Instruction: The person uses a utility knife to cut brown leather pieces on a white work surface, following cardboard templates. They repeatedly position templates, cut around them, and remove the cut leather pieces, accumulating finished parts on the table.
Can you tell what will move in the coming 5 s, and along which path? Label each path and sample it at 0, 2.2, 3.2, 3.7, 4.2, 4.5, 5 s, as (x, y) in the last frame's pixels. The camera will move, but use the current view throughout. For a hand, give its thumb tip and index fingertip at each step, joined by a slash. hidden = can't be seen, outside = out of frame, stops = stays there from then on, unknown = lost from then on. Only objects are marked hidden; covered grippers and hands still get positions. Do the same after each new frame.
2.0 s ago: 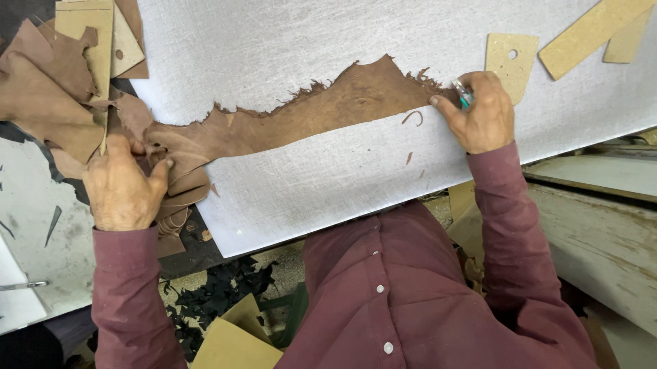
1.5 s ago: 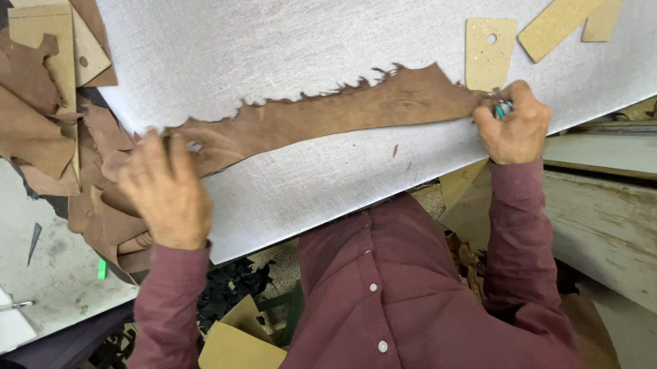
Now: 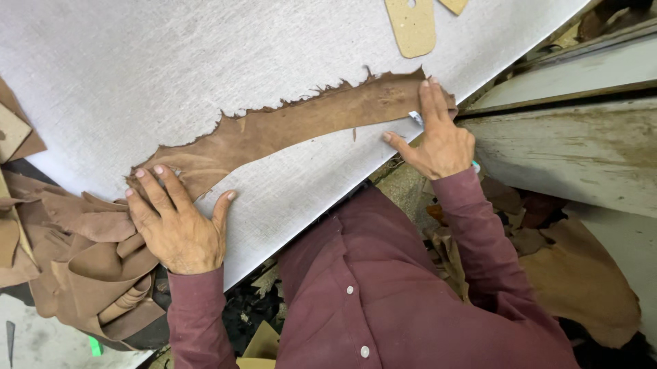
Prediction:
teal utility knife: (417, 119) hidden (393, 149) (398, 144) (402, 139) (400, 122) (395, 120)
long ragged brown leather strip: (298, 123) (310, 102) stops
long rectangular cardboard template: (454, 4) hidden (340, 103) (329, 110) (324, 118) stops
left hand: (236, 192)/(159, 169) (280, 184)/(219, 167) (271, 162)/(254, 151) (272, 158)/(255, 148) (273, 154)/(258, 144) (264, 142)/(266, 135) (287, 113)/(296, 109)

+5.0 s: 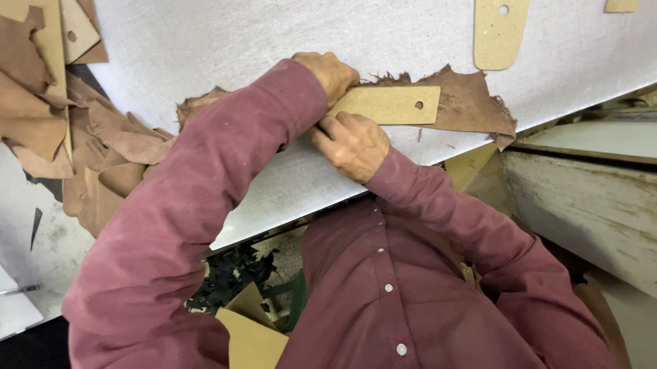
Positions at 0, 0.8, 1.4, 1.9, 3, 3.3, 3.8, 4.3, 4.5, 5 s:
teal utility knife: (446, 128) (439, 124) (442, 161) (304, 91) (328, 168) (323, 171) (315, 175) (453, 128) (444, 114) (436, 179)
long ragged brown leather strip: (380, 83) (380, 83) (380, 83) (380, 83) (380, 83) (380, 83) (380, 83) (380, 83) (344, 80) (332, 85)
long rectangular cardboard template: (380, 106) (380, 106) (380, 106) (380, 106) (380, 106) (380, 106) (380, 106) (358, 165) outside outside
rectangular brown leather strip: hidden hidden hidden hidden hidden hidden hidden (368, 106) (361, 108) (387, 146)
left hand: (340, 91)/(350, 89) (372, 119)/(404, 96) (380, 130)/(414, 98) (404, 194)/(386, 131) (345, 95)/(372, 75) (364, 97)/(403, 85) (366, 101)/(401, 89) (331, 172)/(335, 128) (327, 150)/(273, 92) (373, 206)/(345, 137)
right hand: (316, 132)/(305, 122) (437, 133)/(450, 117) (446, 165)/(450, 150) (326, 103)/(315, 87) (324, 170)/(329, 150) (297, 116)/(304, 109) (321, 180)/(325, 163) (430, 118)/(450, 103) (415, 114)/(433, 109) (421, 174)/(413, 157)

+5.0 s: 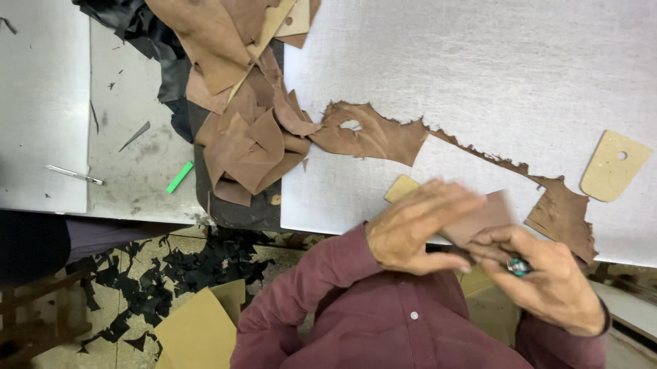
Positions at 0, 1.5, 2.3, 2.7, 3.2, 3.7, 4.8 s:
teal utility knife: (516, 266) (640, 238) (570, 191) (568, 216) (441, 157) (403, 104) (500, 224)
long ragged brown leather strip: (472, 150) (458, 159) (491, 130) (514, 137) stops
wide flared brown leather piece: (210, 46) (210, 46) (263, 66) (283, 70) (259, 65) (266, 75) (278, 76)
left hand: (455, 262)/(460, 194) (369, 142)/(366, 133) (352, 119)/(350, 91) (426, 130)/(433, 98) (367, 100)/(362, 91) (377, 101)/(375, 99) (409, 121)/(405, 107)
right hand: (503, 256)/(501, 238) (611, 215)/(626, 208) (549, 184)/(584, 161) (556, 213)/(574, 197) (443, 171)/(452, 156) (405, 126)/(409, 104) (490, 216)/(511, 205)

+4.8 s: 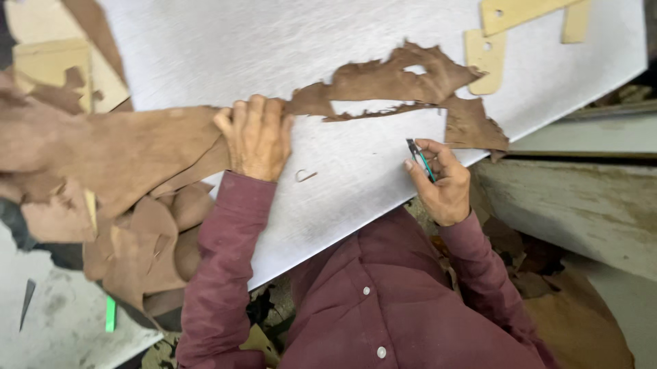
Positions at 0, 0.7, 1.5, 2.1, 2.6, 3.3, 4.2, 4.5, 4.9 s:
teal utility knife: (422, 161) (464, 173) (284, 130) (396, 131) (472, 115) (462, 95) (506, 148) (530, 111) (574, 42)
long ragged brown leather strip: (385, 84) (425, 144) hidden hidden hidden hidden hidden hidden hidden
wide flared brown leather piece: (128, 154) (128, 154) (133, 136) (245, 148) (375, 99) (377, 84) (393, 105) (495, 179) (373, 22)
left hand: (292, 116)/(279, 106) (408, 167)/(416, 156) outside (246, 175)/(214, 150) (353, 173)/(339, 149) outside (351, 221)/(254, 170) (361, 186)/(363, 167) (153, 131)/(155, 116)
right hand: (411, 159)/(420, 139) (458, 175)/(456, 173) (273, 140)/(263, 114) (360, 144)/(358, 135) (453, 107)/(466, 76) (442, 96)/(456, 89) (486, 143)/(490, 145) (585, 151)/(578, 160) (575, 5)/(583, 22)

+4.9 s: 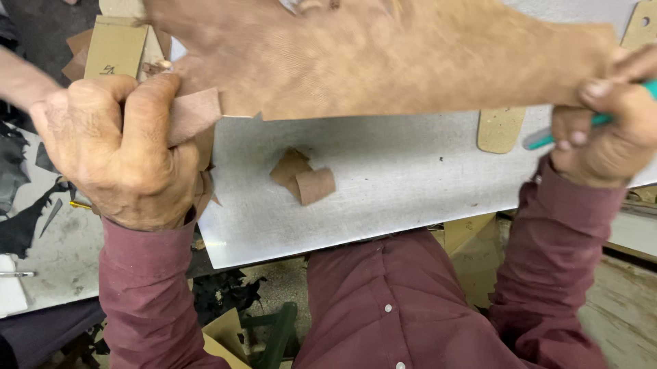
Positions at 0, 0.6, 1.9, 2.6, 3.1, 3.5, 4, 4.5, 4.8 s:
teal utility knife: (585, 125) (490, 146) (473, 123) (475, 193) (463, 201) (477, 205) (444, 249) (468, 240) (480, 207)
wide flared brown leather piece: (380, 62) (375, 101) (378, 103) (383, 146) (381, 147) (379, 141) stops
left hand: (166, 107)/(170, 96) (265, 179)/(267, 177) (292, 138)/(275, 135) (275, 168)/(270, 166) (425, 171)/(389, 113) (429, 121)/(392, 61) (433, 141)/(397, 77) outside/(451, 312) outside
right hand: (593, 90)/(597, 108) (467, 139)/(481, 137) (459, 123)/(473, 127) (453, 180)/(475, 178) (452, 191)/(454, 186) (461, 199)/(467, 185) (426, 246)/(417, 248) (453, 230)/(450, 229) (462, 198)/(467, 202)

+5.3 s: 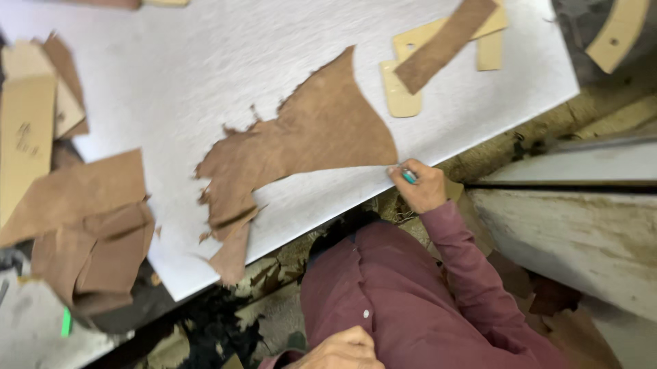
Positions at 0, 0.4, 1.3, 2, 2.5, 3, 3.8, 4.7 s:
teal utility knife: (409, 175) (422, 185) outside outside hidden hidden (465, 154) (420, 149)
curved cardboard template with writing: hidden hidden outside outside outside outside (396, 141) (317, 150)
left hand: outside outside/(457, 336) (334, 145)/(286, 129) (353, 139)/(297, 120) (361, 134)/(305, 110) (286, 173)/(219, 170) (326, 188)/(323, 169) (269, 193)/(247, 154)
right hand: (391, 169)/(397, 175) (409, 176)/(413, 171) outside outside unknown

